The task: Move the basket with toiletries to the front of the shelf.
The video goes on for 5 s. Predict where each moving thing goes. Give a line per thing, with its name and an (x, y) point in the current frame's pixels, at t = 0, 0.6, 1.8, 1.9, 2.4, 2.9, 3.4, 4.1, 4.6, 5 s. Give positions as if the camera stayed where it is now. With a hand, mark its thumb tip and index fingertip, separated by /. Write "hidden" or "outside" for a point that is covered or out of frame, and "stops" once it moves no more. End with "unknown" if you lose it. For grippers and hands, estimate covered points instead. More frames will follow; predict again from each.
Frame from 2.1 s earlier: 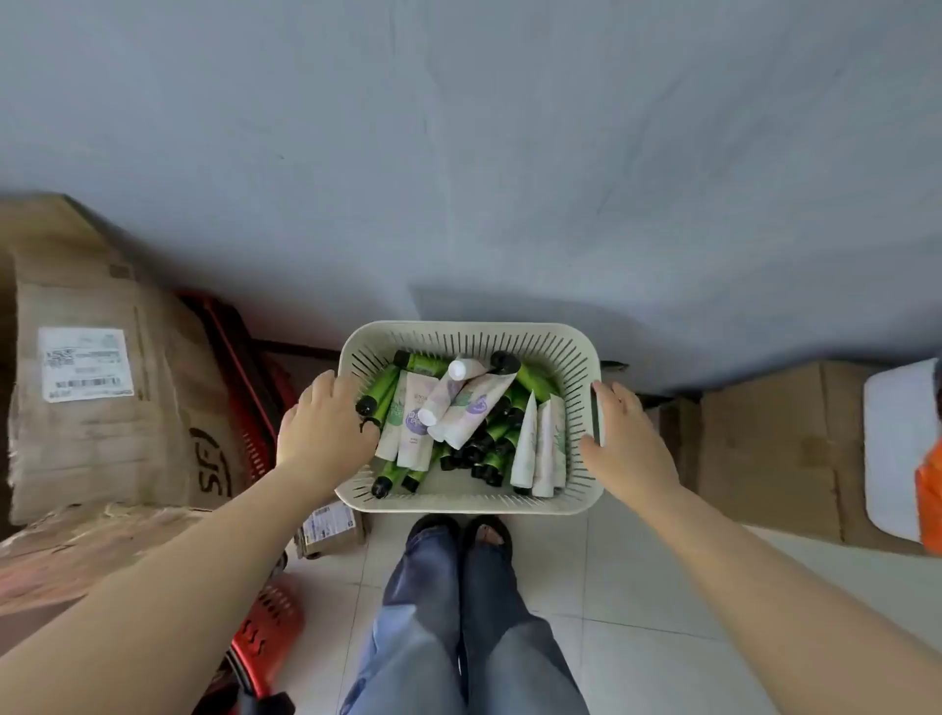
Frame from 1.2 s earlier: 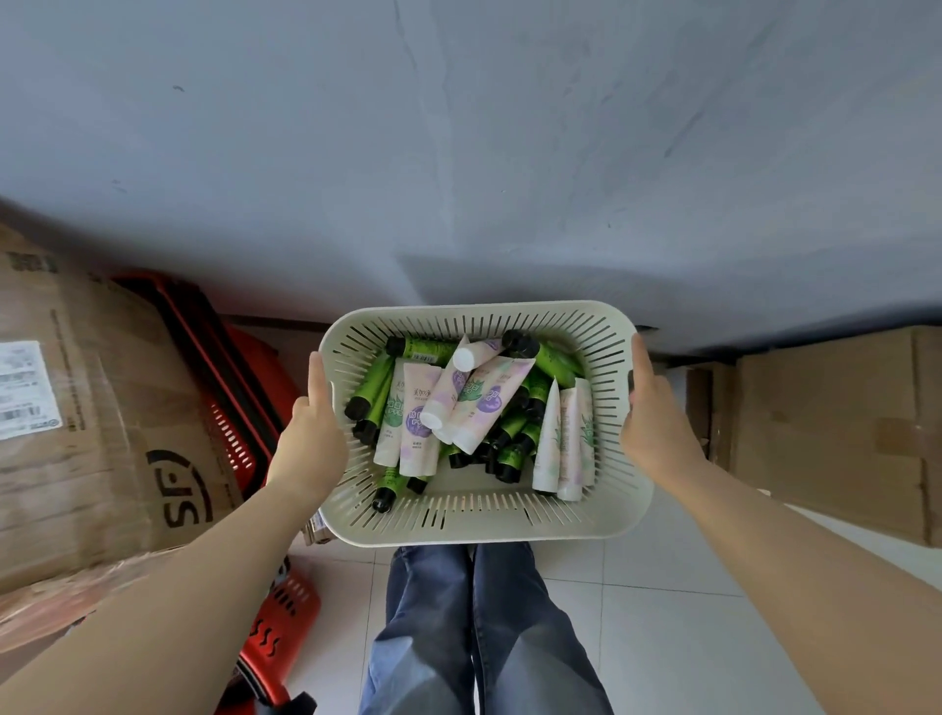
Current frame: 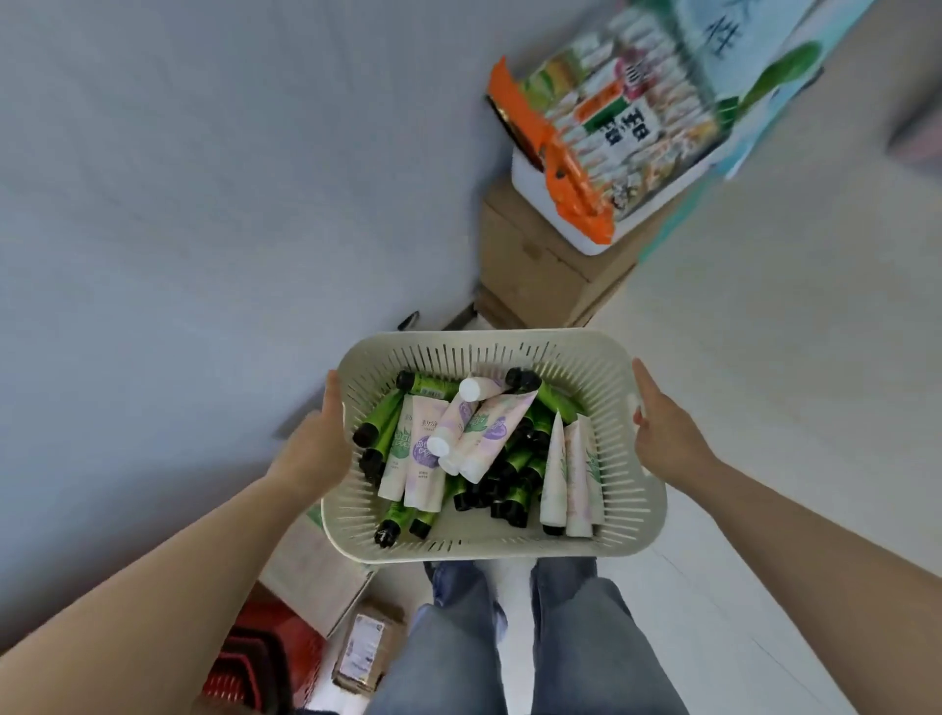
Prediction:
cream slotted plastic basket: (492, 447) (854, 438) outside outside outside outside outside outside outside outside
left hand: (331, 435)/(327, 365) (707, 354)/(730, 282) outside outside outside outside outside outside outside outside
right hand: (627, 421)/(628, 355) outside outside outside outside outside outside outside outside outside

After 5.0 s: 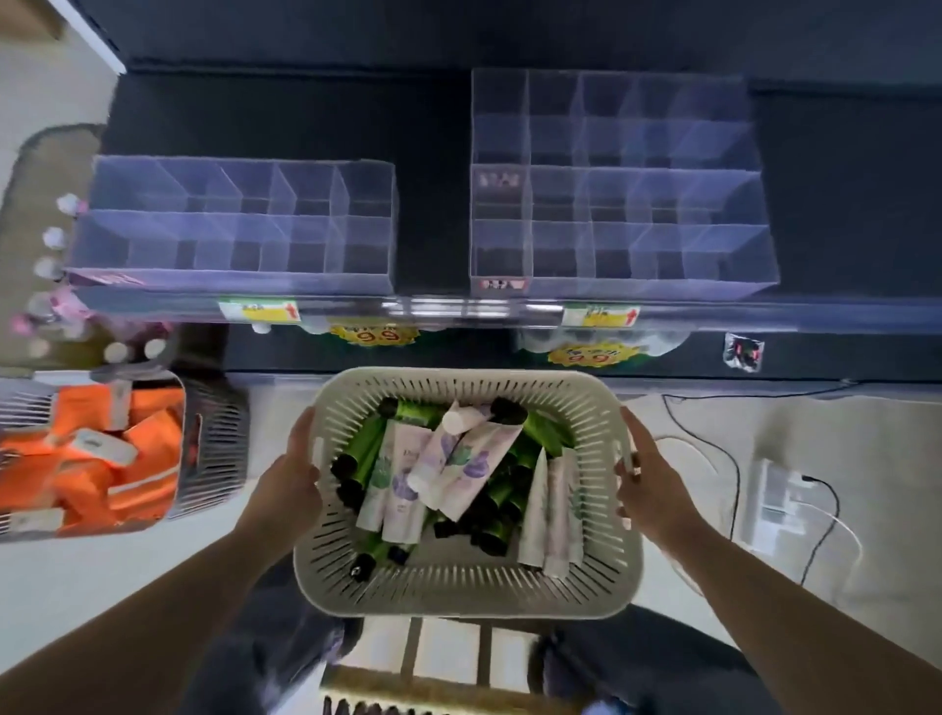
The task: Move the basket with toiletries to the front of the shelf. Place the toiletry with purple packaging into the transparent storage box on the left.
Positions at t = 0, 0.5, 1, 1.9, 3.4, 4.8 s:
cream slotted plastic basket: (468, 494) (461, 477) (462, 484) (465, 460) (434, 374) (434, 374)
pink tube with purple label: (464, 420) (464, 420) (464, 420) (464, 420) (466, 405) (351, 391)
pink tube with purple label: (475, 472) (475, 472) (475, 472) (475, 472) (465, 460) (395, 436)
left hand: (327, 489)/(309, 404) (323, 468)/(319, 396) (340, 455)/(322, 395) (334, 452)/(304, 391) (473, 400)/(449, 395) (335, 380)/(354, 392)
right hand: (604, 460)/(607, 405) (596, 453)/(594, 396) (585, 461)/(599, 399) (578, 459)/(602, 399) (496, 423)/(501, 436) (405, 394)/(402, 390)

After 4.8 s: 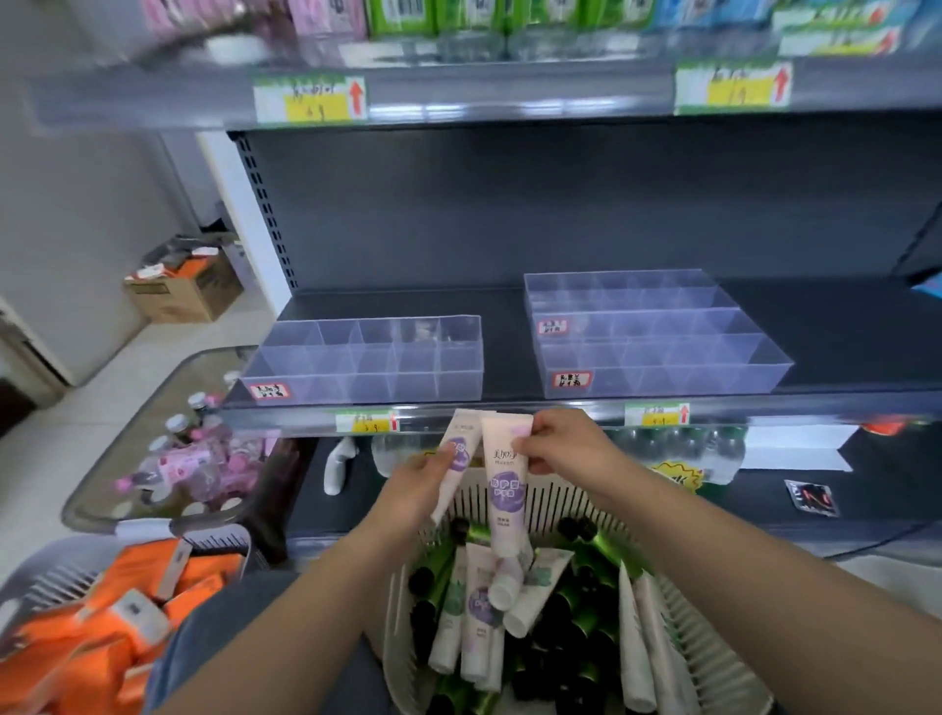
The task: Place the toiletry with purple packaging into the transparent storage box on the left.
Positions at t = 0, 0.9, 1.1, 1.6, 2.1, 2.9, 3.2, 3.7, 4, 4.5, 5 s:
pink tube with purple label: (458, 460) (283, 299) (272, 285) (284, 312) (285, 322) (276, 313) stops
pink tube with purple label: (506, 481) (340, 302) (324, 282) (325, 307) (327, 313) stops
left hand: (449, 440)/(459, 463) (284, 293)/(287, 292) (273, 280)/(270, 274) (284, 309)/(280, 294) (286, 319)/(279, 302) (281, 307)/(258, 275) (369, 337)/(343, 288) (486, 457)/(465, 395) (511, 516)/(491, 461) (500, 554)/(481, 525) (494, 553)/(474, 538)
right hand: (513, 442)/(510, 439) (350, 267)/(345, 266) (336, 252)/(329, 250) (332, 284)/(333, 285) (333, 295)/(332, 291) (356, 301)/(356, 264) (415, 344)/(415, 283) (511, 463)/(508, 391) (543, 528)/(541, 459) (532, 554)/(541, 529) (520, 539)/(530, 548)

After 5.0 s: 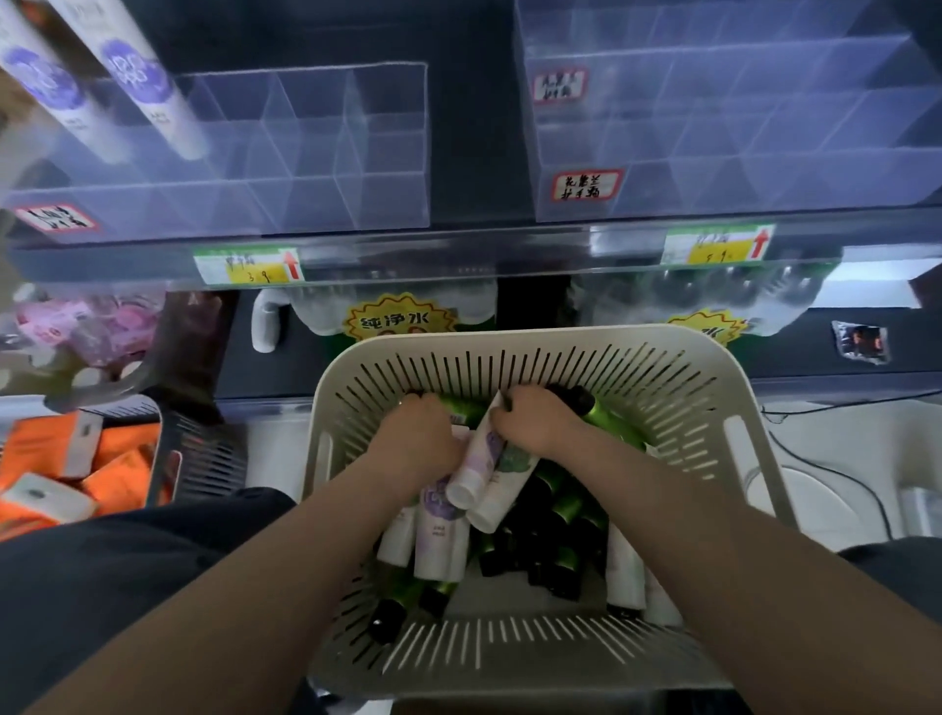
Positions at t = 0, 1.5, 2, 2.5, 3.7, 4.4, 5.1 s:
pink tube with purple label: (439, 513) (407, 491) (332, 406) (217, 259) outside (215, 50) (211, 46)
pink tube with purple label: (478, 457) (476, 478) (438, 387) (345, 244) outside (290, 47) (292, 44)
left hand: (458, 431)/(434, 411) (403, 443)/(400, 425) (314, 346)/(311, 318) (162, 159)/(179, 127) outside outside outside
right hand: (493, 410)/(506, 417) (471, 434)/(473, 412) (423, 327)/(417, 298) (308, 151)/(299, 129) outside outside outside

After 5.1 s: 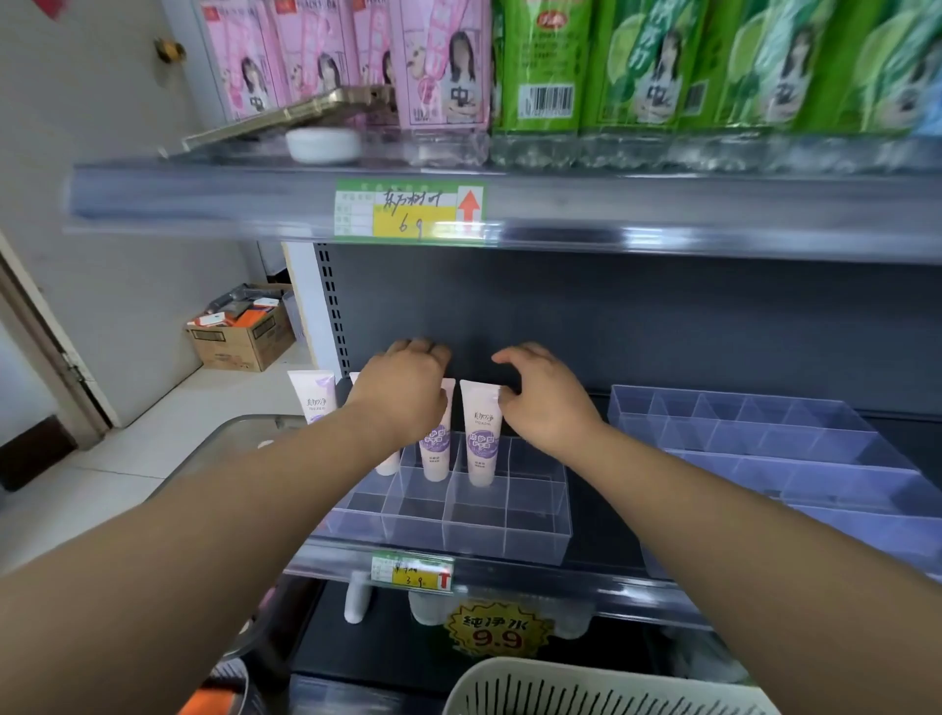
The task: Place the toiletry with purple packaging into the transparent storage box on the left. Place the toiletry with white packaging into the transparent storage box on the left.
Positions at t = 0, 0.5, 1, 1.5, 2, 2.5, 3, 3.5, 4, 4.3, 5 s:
white tube with green label: outside outside outside outside outside outside outside outside outside outside (277, 608)
white tube with green label: outside outside outside outside outside outside outside outside outside outside (408, 574)
left hand: (435, 383)/(443, 354) (514, 450)/(503, 375) (603, 636)/(584, 519) outside/(583, 693) outside outside outside outside outside (473, 706)/(477, 679) (313, 475)/(323, 460)
right hand: (504, 385)/(492, 352) (551, 459)/(557, 379) (655, 638)/(660, 515) outside/(669, 709) outside outside outside outside outside outside/(545, 700) (427, 491)/(422, 488)

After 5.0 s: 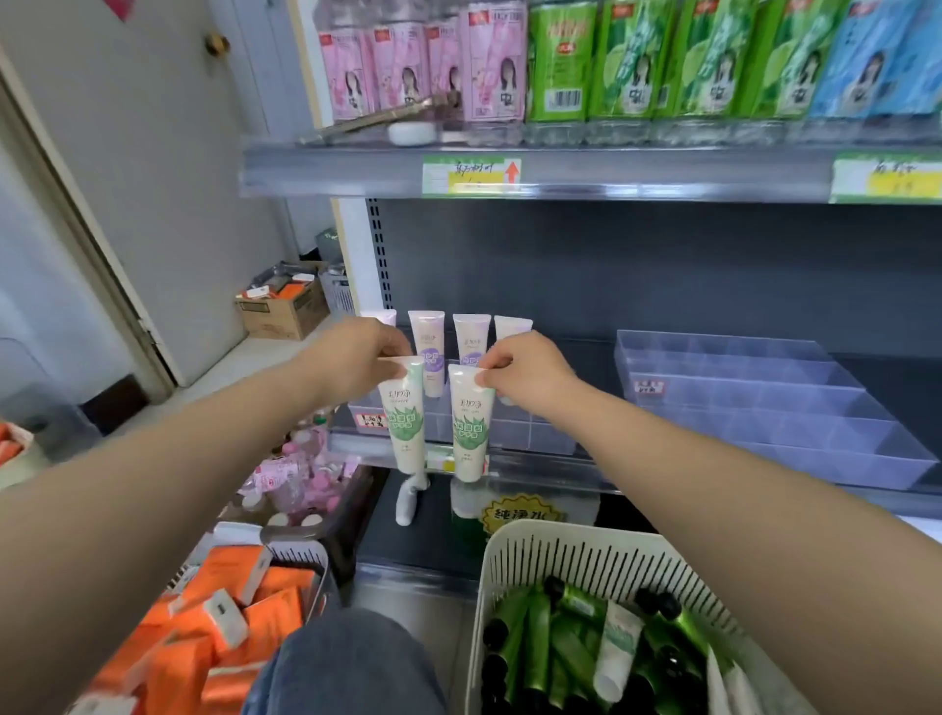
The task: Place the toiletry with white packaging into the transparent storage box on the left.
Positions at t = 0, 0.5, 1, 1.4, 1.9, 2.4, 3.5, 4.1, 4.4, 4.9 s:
white tube with green label: (403, 414) (371, 352) (372, 362) (372, 368) (379, 384) (379, 384) (379, 384) (379, 384) hidden hidden
white tube with green label: (471, 422) (429, 353) (420, 374) (414, 376) (418, 387) (418, 387) (418, 387) (418, 387) (418, 387) hidden
white tube with black cap: (717, 684) (717, 684) (717, 684) (717, 684) (717, 684) (717, 684) (717, 684) (717, 684) (717, 684) outside
left hand: (402, 364)/(407, 357) (360, 312)/(369, 309) (367, 324)/(376, 319) (366, 332)/(378, 326) (367, 341)/(379, 316) (434, 345)/(430, 298) (644, 563)/(635, 490) (641, 630)/(631, 601) (633, 624)/(624, 621) (640, 624)/(629, 609)
right hand: (480, 377)/(476, 376) (445, 315)/(438, 316) (430, 336)/(426, 334) (426, 342)/(415, 337) (433, 342)/(431, 321) (475, 370)/(474, 318) (705, 576)/(705, 493) (745, 682)/(722, 650) (719, 674)/(703, 658) (706, 665)/(707, 681)

